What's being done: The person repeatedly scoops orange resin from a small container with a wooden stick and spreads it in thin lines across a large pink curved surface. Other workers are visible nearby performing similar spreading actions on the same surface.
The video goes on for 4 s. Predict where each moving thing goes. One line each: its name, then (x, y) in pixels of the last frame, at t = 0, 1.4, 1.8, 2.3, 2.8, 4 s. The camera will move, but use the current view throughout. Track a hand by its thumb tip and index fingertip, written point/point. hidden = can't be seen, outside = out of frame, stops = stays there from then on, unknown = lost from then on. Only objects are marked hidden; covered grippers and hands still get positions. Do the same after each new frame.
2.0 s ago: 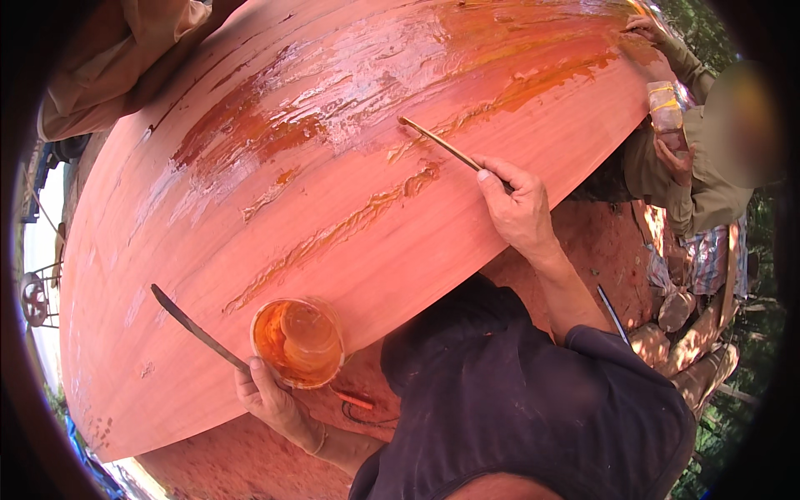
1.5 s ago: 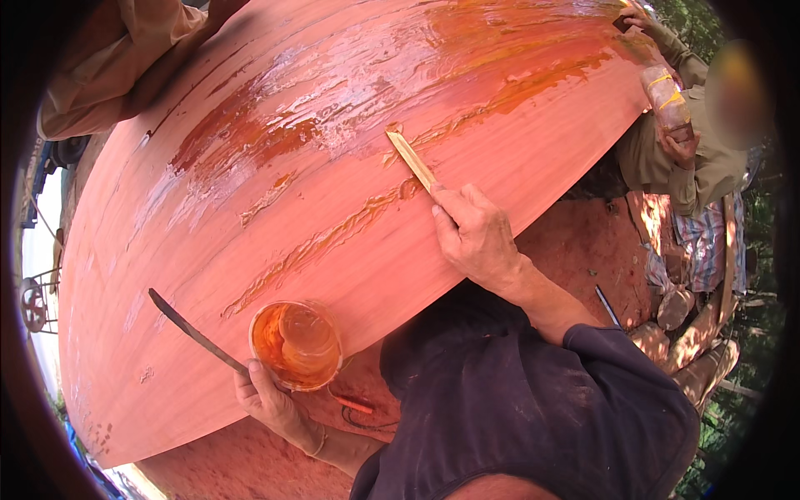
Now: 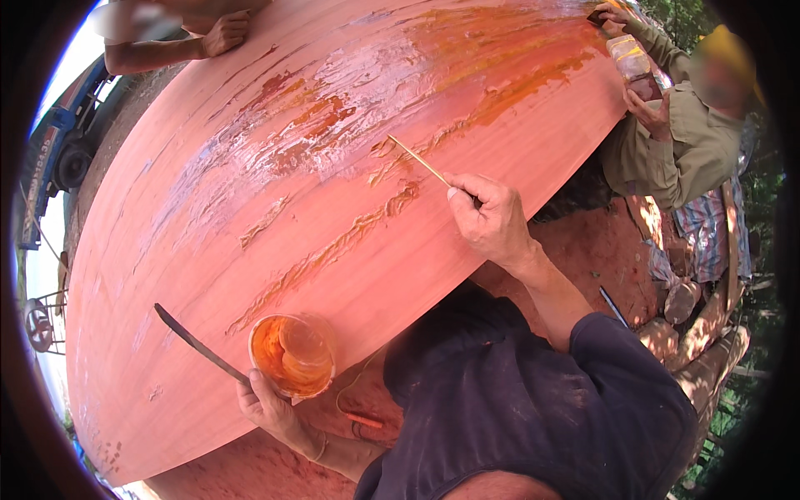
wooden stick bunched with a dark blade: (432, 171) (408, 182) (364, 224) (462, 170) (462, 164) (409, 194)
right hand: (455, 194)/(446, 184) (432, 200)/(424, 187) (392, 247)/(386, 231) (488, 188)/(471, 171) (487, 176)/(477, 165) (438, 207)/(428, 191)

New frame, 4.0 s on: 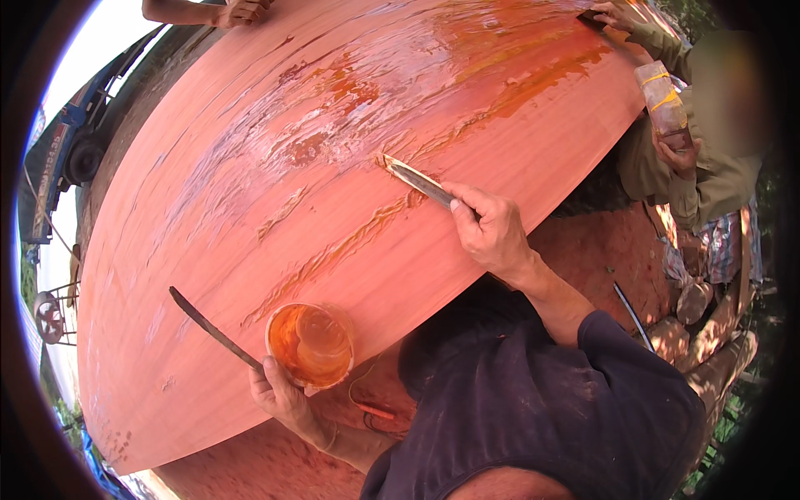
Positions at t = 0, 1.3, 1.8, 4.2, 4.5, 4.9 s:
wooden stick bunched with a dark blade: (428, 186) (398, 196) (426, 183) (366, 213) (361, 223) (373, 216)
right hand: (457, 200)/(447, 183) (423, 232)/(411, 207) (453, 210)/(444, 188) (394, 250)/(382, 228) (395, 249)/(382, 227) (407, 235)/(396, 214)

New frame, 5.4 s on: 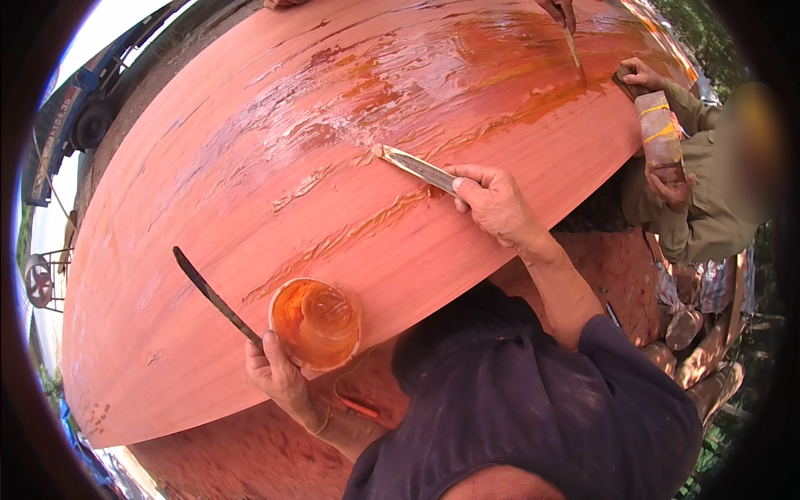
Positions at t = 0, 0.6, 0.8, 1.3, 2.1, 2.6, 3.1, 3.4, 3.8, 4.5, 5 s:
wooden stick bunched with a dark blade: (430, 174) (419, 173) (413, 186) (417, 181) (451, 187) (462, 192) (464, 206) (485, 195) (546, 173) (543, 175) (566, 133)
left hand: (263, 331)/(274, 337) (264, 332)/(274, 338) (262, 331)/(274, 339) (263, 329)/(275, 339) (264, 332)/(274, 334) (262, 333)/(270, 332) (260, 332)/(268, 330) (257, 332)/(262, 328) (257, 332)/(263, 327) (253, 331)/(254, 322) (251, 332)/(253, 324)
right hand: (457, 182)/(438, 178) (447, 205)/(435, 184) (441, 216)/(431, 194) (447, 211)/(438, 197) (482, 201)/(473, 187) (487, 209)/(480, 193) (488, 228)/(482, 211) (506, 217)/(500, 200) (555, 195)/(553, 182) (557, 196)/(550, 182) (582, 148)/(575, 140)

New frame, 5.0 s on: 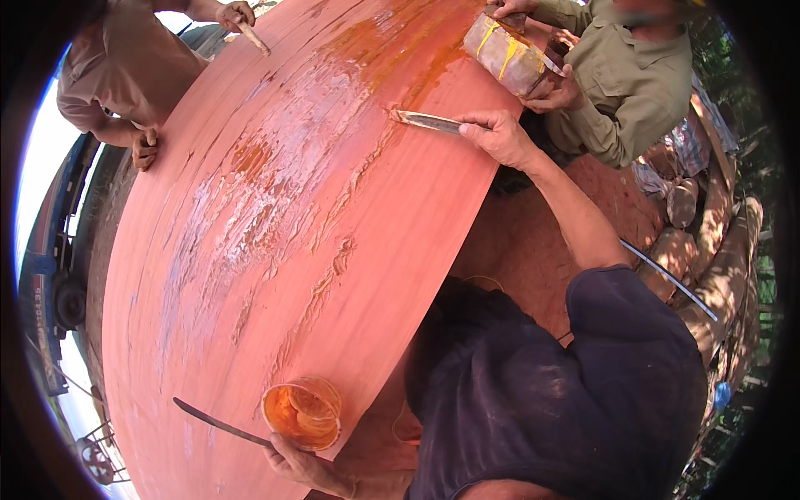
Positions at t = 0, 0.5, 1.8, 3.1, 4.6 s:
wooden stick bunched with a dark blade: (440, 124) (430, 135) (422, 167) (444, 153) (436, 112)
right hand: (462, 129)/(454, 124) (452, 135)/(441, 129) (447, 189)/(440, 176) (462, 172)/(456, 160) (459, 115)/(451, 117)

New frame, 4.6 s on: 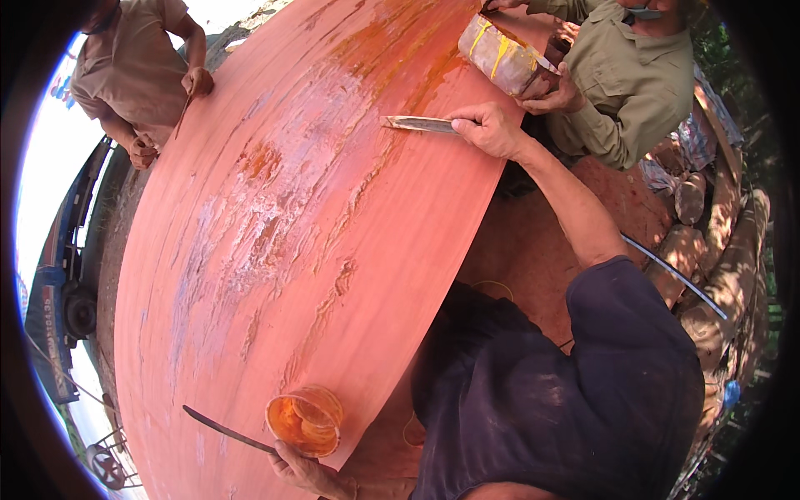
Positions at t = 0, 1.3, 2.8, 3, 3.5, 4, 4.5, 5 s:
wooden stick bunched with a dark blade: (431, 124) (436, 144) (447, 147) (435, 168) (380, 215) (361, 223) (341, 243) (307, 250)
long dark scraper blade: (229, 432) (230, 434) (226, 418) (229, 416) (232, 419) (241, 438) (255, 477) (249, 483)
left hand: (272, 444)/(273, 436) (276, 442)/(275, 434) (267, 429)/(269, 421) (271, 429)/(277, 427) (273, 429)/(282, 430) (278, 440)/(289, 439) (282, 467)/(292, 462) (271, 470)/(281, 459)
right hand: (454, 126)/(447, 128) (456, 159)/(449, 151) (465, 159)/(458, 151) (460, 176)/(451, 169) (410, 207)/(392, 209) (385, 214)/(372, 210) (369, 238)/(351, 230) (332, 245)/(320, 240)

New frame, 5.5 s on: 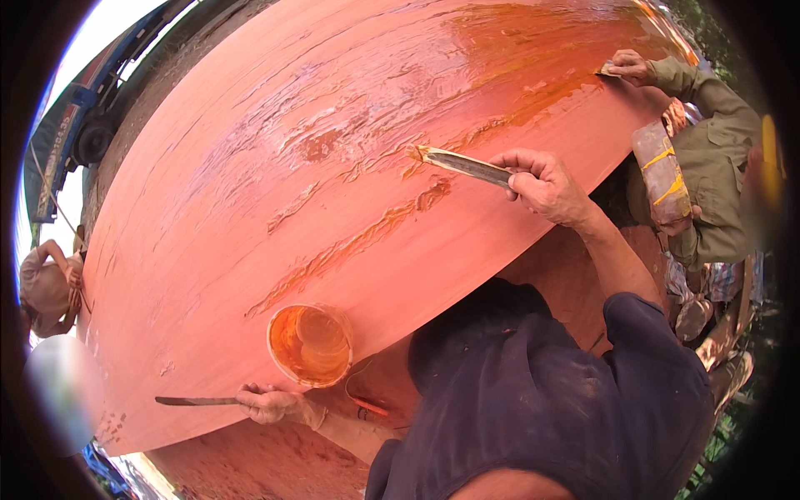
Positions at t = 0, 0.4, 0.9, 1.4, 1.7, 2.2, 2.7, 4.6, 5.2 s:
wooden stick bunched with a dark blade: (475, 169) (512, 163) (532, 156) (521, 130) (665, 209) (713, 196) (683, 175) (661, 151) (649, 178)
long dark scraper blade: (200, 401) hidden hidden hidden hidden hidden (599, 124) outside (205, 451)
left hand: (233, 395)/(243, 382) (228, 341)/(237, 334) (283, 260)/(294, 251) (369, 195)/(379, 196) (396, 195)/(409, 196) (367, 425)/(428, 392) (615, 157)/(598, 155) (341, 459)/(334, 396) (224, 431)/(229, 409)
right hand: (514, 179)/(489, 167) (544, 183)/(523, 175) (563, 180)/(543, 174) (555, 164)/(533, 152) (685, 246)/(676, 225) (727, 214)/(720, 201) (696, 183)/(687, 176) (680, 163)/(673, 157) (674, 204)/(661, 184)

